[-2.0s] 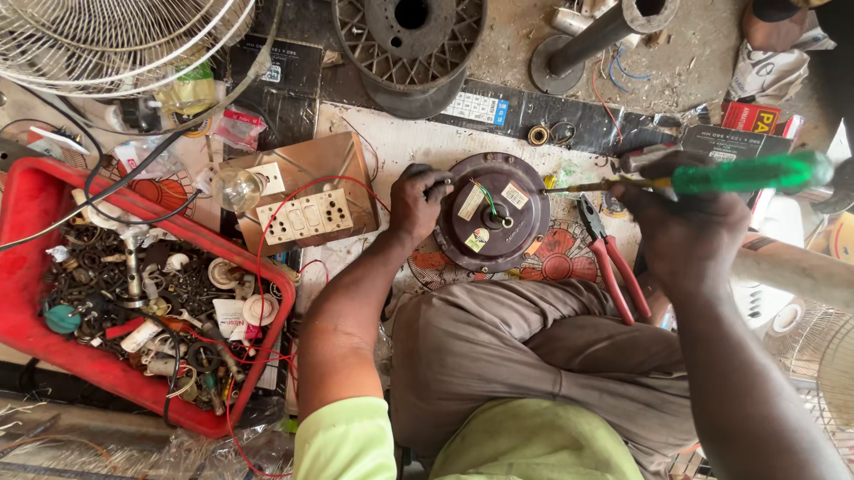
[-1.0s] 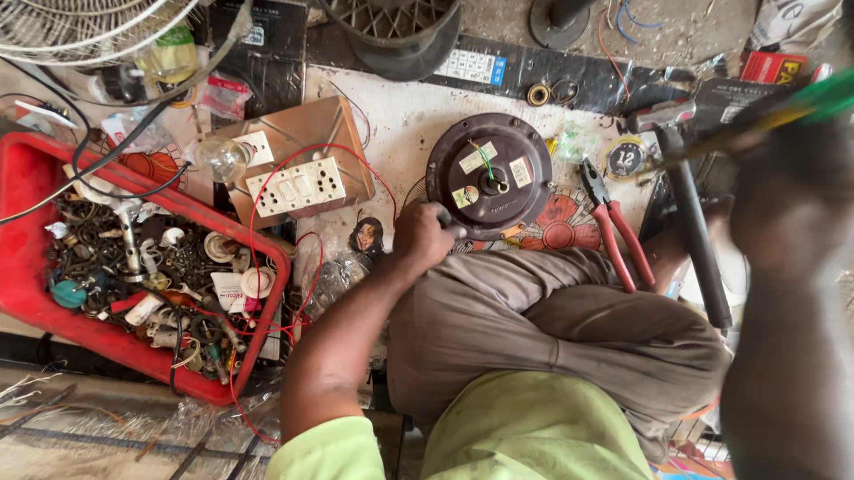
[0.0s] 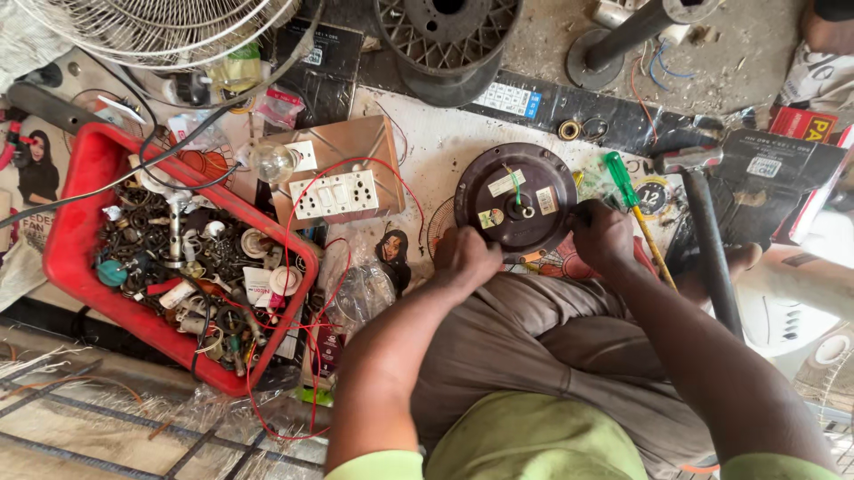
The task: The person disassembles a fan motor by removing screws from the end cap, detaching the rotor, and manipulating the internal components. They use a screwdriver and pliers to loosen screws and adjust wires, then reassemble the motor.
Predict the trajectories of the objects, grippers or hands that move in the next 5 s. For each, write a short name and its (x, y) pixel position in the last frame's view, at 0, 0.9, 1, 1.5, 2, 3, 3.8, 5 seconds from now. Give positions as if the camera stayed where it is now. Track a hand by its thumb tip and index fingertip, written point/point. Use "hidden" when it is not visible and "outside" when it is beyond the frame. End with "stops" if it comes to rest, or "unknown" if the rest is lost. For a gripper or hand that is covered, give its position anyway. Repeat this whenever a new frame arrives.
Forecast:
maroon fan motor with copper stator: (515, 201) (501, 203) (484, 211) (490, 211) (491, 200) (504, 209) (488, 217) (492, 250)
round motor end cap: hidden hidden hidden hidden hidden (521, 227) (510, 228) (495, 231)
left hand: (490, 251)/(480, 253) (515, 234)/(526, 230) (518, 227)/(526, 223) (399, 221)/(402, 219) (439, 220)/(436, 223) (485, 205)/(464, 182) (469, 213)/(463, 211) (469, 218)/(454, 210)
right hand: (567, 210)/(572, 205) (560, 207)/(568, 202) (564, 219)/(567, 218) (560, 242)/(564, 234) (571, 205)/(572, 203) (576, 179)/(554, 181) (583, 206)/(543, 191) (554, 217)/(534, 201)

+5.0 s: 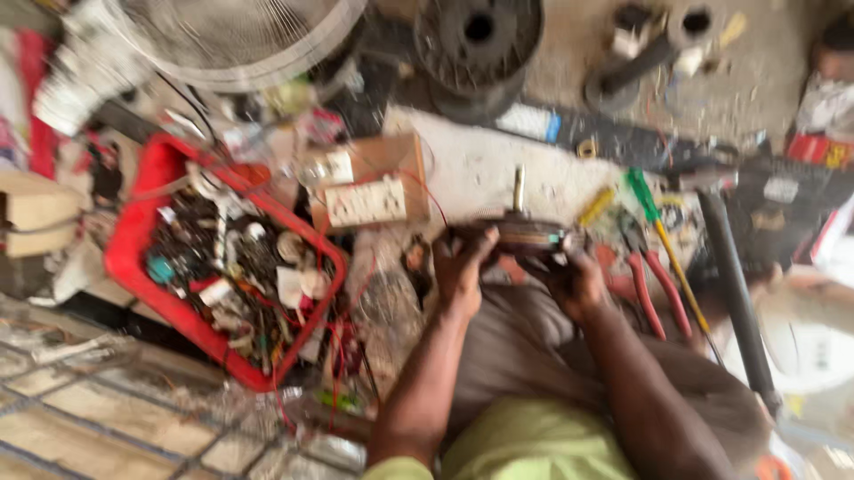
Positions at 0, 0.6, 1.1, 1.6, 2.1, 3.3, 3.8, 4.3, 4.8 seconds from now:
maroon fan motor with copper stator: (515, 232) (546, 168) (546, 168) (587, 135) (542, 176) (538, 194) (553, 215) (541, 219) (553, 212)
round motor end cap: (515, 245) (516, 238) (594, 276) (701, 184) (678, 144) stops
teal rotor ring: hidden (539, 182) (539, 182) (565, 174) (552, 219) (558, 216) (575, 232) (539, 225) (552, 213)
left hand: (490, 231)/(477, 225) (491, 230)/(465, 218) (508, 233)/(490, 216) (548, 144)/(542, 168) (494, 224)/(514, 231) (511, 217)/(525, 218) (537, 229)/(535, 220) (510, 209)/(500, 228) (592, 258)/(548, 164)
right hand: (572, 234)/(553, 221) (575, 223)/(553, 209) (663, 294)/(655, 246) (716, 210)/(776, 183) (700, 194)/(754, 173) (532, 197)/(589, 188) (657, 224)/(653, 222) (587, 216)/(577, 218) (621, 265)/(656, 245)

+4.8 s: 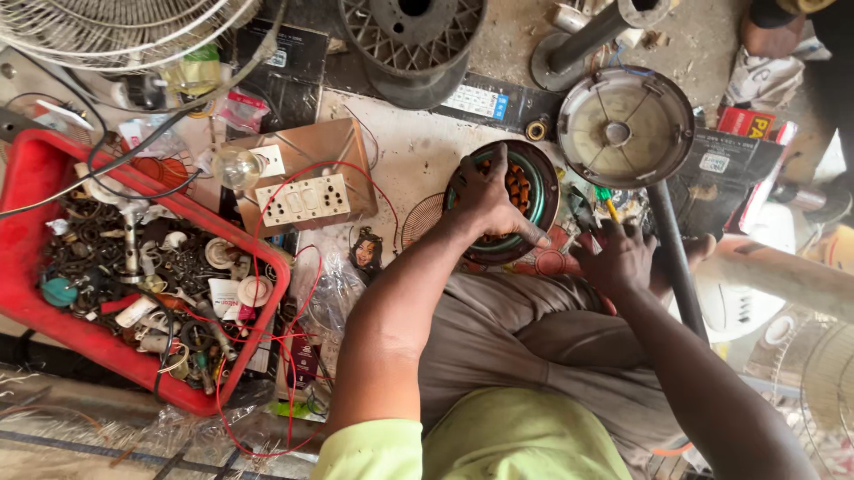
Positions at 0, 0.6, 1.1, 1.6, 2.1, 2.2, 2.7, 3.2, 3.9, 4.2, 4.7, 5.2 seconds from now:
maroon fan motor with copper stator: (504, 201) (504, 204) (504, 207) (498, 211) (491, 216) (490, 214) (495, 207) (509, 191) stops
teal rotor ring: (502, 197) (501, 201) (500, 204) (495, 207) (487, 212) (486, 212) (474, 209) (467, 208) (508, 170) (511, 173) (516, 188) (516, 193)
red-handled pliers: (587, 224) (624, 251) (594, 217) (588, 223) (580, 226) (599, 209) (588, 222) (591, 250) (623, 280) stops
left hand: (542, 242)/(495, 145) (529, 245)/(489, 142) (531, 244)/(487, 144) (523, 249)/(479, 148) (516, 258)/(470, 157) (515, 255)/(469, 153) (494, 259)/(456, 150) (472, 271)/(423, 139) (457, 169)/(456, 170) (461, 180)/(457, 190) (464, 195)/(458, 207) (464, 204)/(454, 215)
right hand: (570, 245)/(601, 223) (620, 257)/(614, 239) (600, 252)/(605, 221) (590, 255)/(594, 225) (601, 238)/(601, 224) (600, 240)/(596, 224) (597, 255)/(608, 220) (596, 250)/(588, 255) (559, 148)/(571, 137) (553, 154)/(568, 146) (561, 169)/(574, 166) (560, 172)/(569, 165)

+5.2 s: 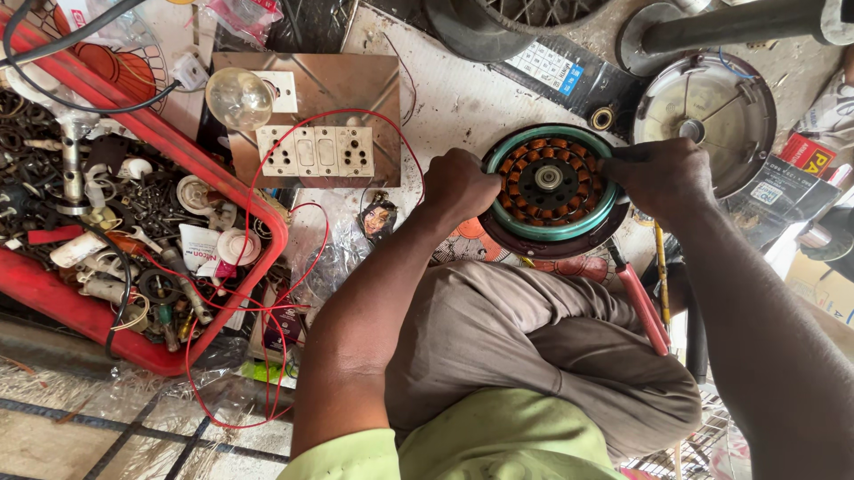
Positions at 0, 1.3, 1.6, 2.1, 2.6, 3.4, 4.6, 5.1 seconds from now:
maroon fan motor with copper stator: (551, 185) (551, 185) (551, 185) (551, 185) (555, 184) (600, 288) (587, 264) (576, 260)
teal rotor ring: (551, 181) (548, 183) (552, 184) (552, 185) (554, 182) (588, 280) (576, 255) (567, 248)
left hand: (490, 181)/(475, 191) (492, 184)/(477, 178) (498, 185)/(476, 173) (501, 184)/(478, 175) (504, 157)/(497, 169) (577, 277)/(583, 244) (550, 257)/(544, 229) (537, 251)/(532, 221)
right hand: (605, 169)/(615, 162) (601, 167)/(609, 156) (607, 169)/(614, 159) (605, 171)/(614, 164) (608, 165)/(613, 149) (643, 276)/(645, 246) (653, 215)/(636, 207) (633, 282)/(637, 246)

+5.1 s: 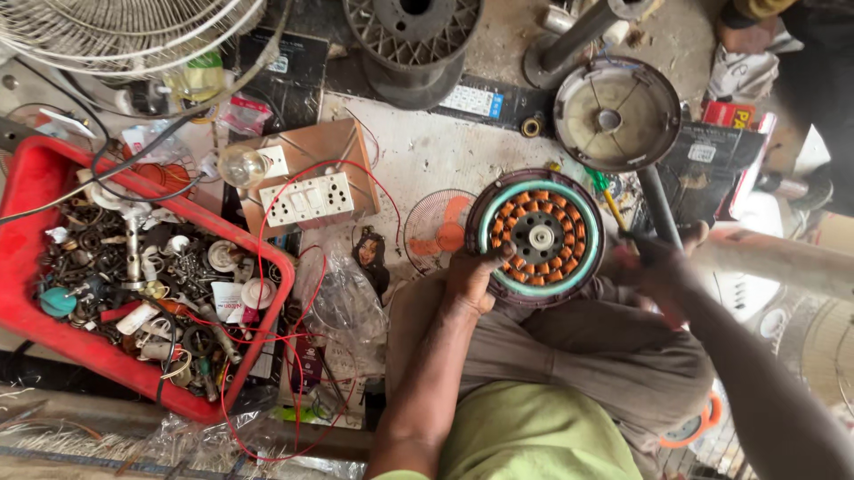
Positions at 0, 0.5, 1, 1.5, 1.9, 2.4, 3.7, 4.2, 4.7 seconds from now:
maroon fan motor with copper stator: (536, 239) (532, 238) (542, 237) (551, 250) (548, 249) (510, 211) (514, 210) (502, 227) (525, 228)
teal rotor ring: (538, 239) (534, 238) (545, 237) (554, 249) (552, 249) (512, 208) (516, 208) (499, 226) (524, 227)
red-handled pliers: (638, 261) (599, 236) (694, 201) (665, 175) (607, 210) (585, 260) (640, 245) (539, 285) hidden
left hand: (510, 245)/(504, 225) (514, 243)/(507, 233) (526, 243)/(516, 243) (536, 248)/(532, 233) (539, 249)/(535, 238) (493, 213)/(489, 205) (494, 225)/(487, 203) (474, 242)/(475, 209) (482, 267)/(487, 230)
right hand: (618, 263)/(615, 231) (608, 262)/(617, 223) (633, 244)/(640, 225) (632, 226)/(647, 166) (608, 235)/(604, 218) (586, 316)/(610, 254) (610, 262)/(602, 264) (559, 240)/(568, 220) (577, 266)/(585, 236)

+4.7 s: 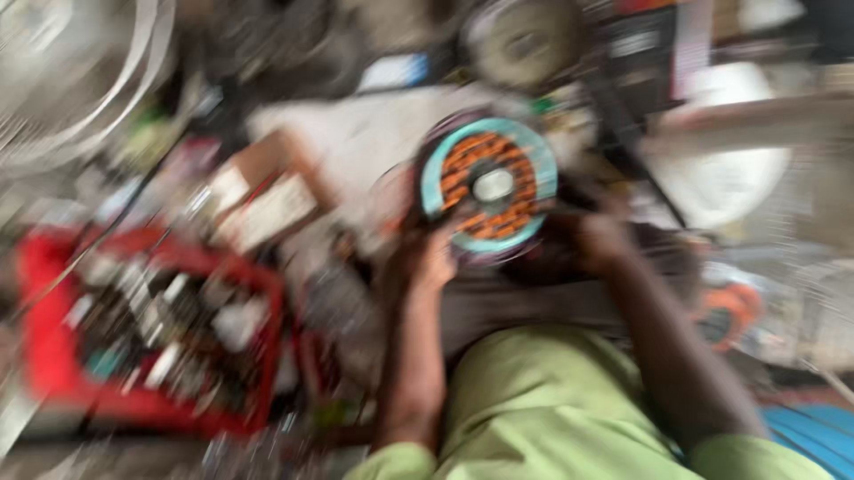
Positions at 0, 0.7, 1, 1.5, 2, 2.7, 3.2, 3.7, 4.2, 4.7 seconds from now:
maroon fan motor with copper stator: (488, 185) (489, 188) (492, 190) (498, 187) (543, 209) (511, 195) (509, 194) (521, 193) (530, 220) (449, 267)
teal rotor ring: (490, 185) (492, 188) (493, 191) (502, 190) (540, 216) (514, 197) (511, 196) (523, 198) (533, 224) (453, 270)
left hand: (463, 238)/(457, 201) (463, 213)/(451, 189) (453, 211)/(449, 196) (452, 208)/(450, 190) (426, 197)/(463, 191) (479, 217)/(457, 179) (484, 222)/(453, 185) (472, 211)/(458, 182) (416, 216)/(444, 214) (406, 228)/(433, 224)
right hand: (549, 206)/(553, 175) (546, 211)/(545, 171) (551, 200)/(553, 167) (586, 161)/(565, 152) (674, 160)/(585, 144) (577, 191)/(575, 173) (575, 191)/(574, 168) (638, 169)/(599, 172) (624, 174)/(585, 159) (541, 78)/(518, 111)

